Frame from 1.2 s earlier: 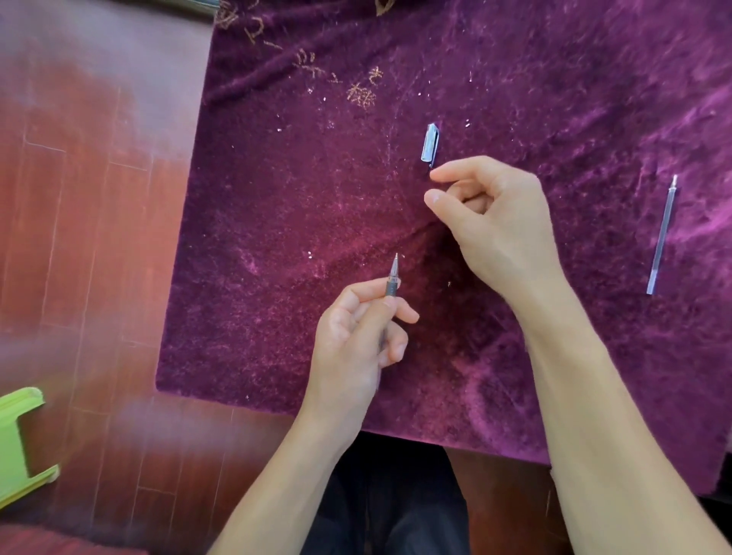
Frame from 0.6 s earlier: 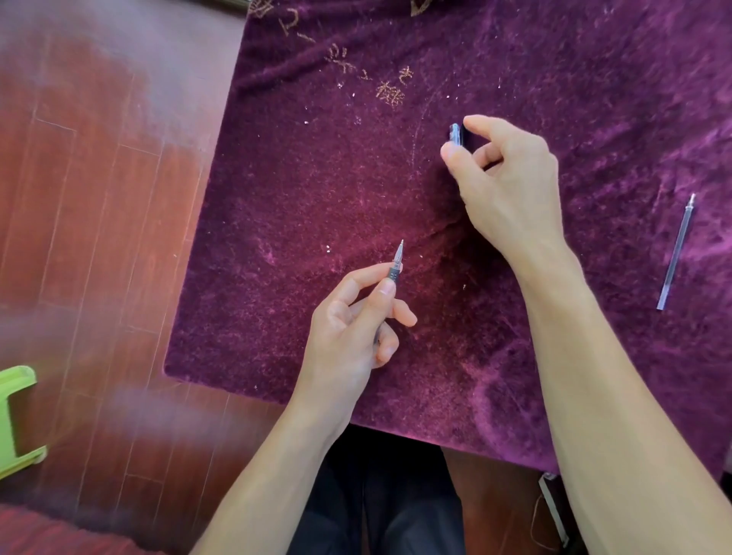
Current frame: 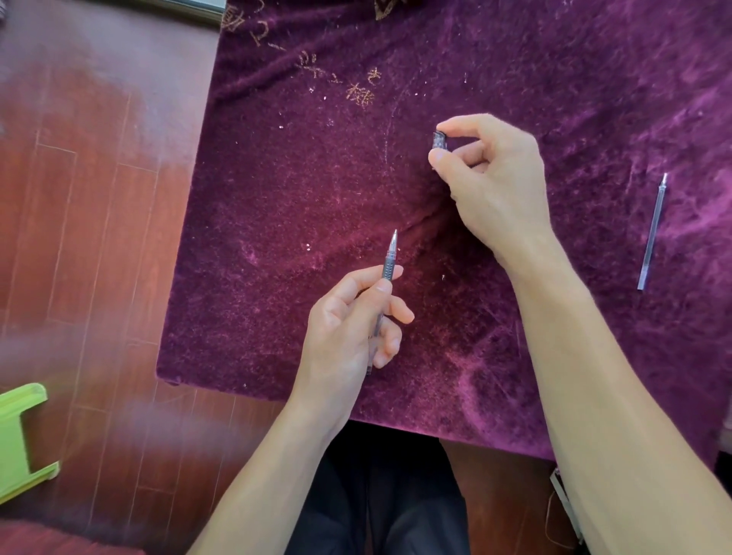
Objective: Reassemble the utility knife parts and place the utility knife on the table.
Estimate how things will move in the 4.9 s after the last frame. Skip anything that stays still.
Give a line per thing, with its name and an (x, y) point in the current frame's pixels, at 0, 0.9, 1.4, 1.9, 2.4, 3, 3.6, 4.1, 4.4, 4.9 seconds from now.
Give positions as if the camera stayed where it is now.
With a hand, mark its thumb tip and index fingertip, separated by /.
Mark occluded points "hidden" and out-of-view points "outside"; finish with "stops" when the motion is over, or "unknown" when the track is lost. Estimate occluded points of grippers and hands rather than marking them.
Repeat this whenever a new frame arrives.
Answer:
pen body with dark grip: (381, 301) (449, 309) (446, 310) (452, 306) (454, 313) (456, 316) (480, 325) (490, 237) (455, 198) (438, 182)
clear pen cap with clip: (439, 142) (507, 257) (501, 256) (496, 265) (498, 274) (498, 281) (503, 266) (519, 178) (476, 140) (458, 131)
left hand: (385, 284)/(403, 272) (448, 306)/(464, 288) (445, 304)/(460, 286) (452, 299)/(469, 280) (455, 305)/(476, 293) (457, 309)/(476, 298) (491, 319)/(490, 317) (505, 224)/(493, 216) (468, 180)/(456, 172) (448, 171)/(436, 159)
right hand: (440, 152)/(438, 130) (517, 254)/(517, 247) (507, 257)/(513, 240) (501, 268)/(505, 249) (503, 281)/(506, 265) (503, 286)/(504, 269) (511, 268)/(508, 252) (486, 355)/(482, 344) (486, 356)/(483, 346) (482, 359)/(477, 350)

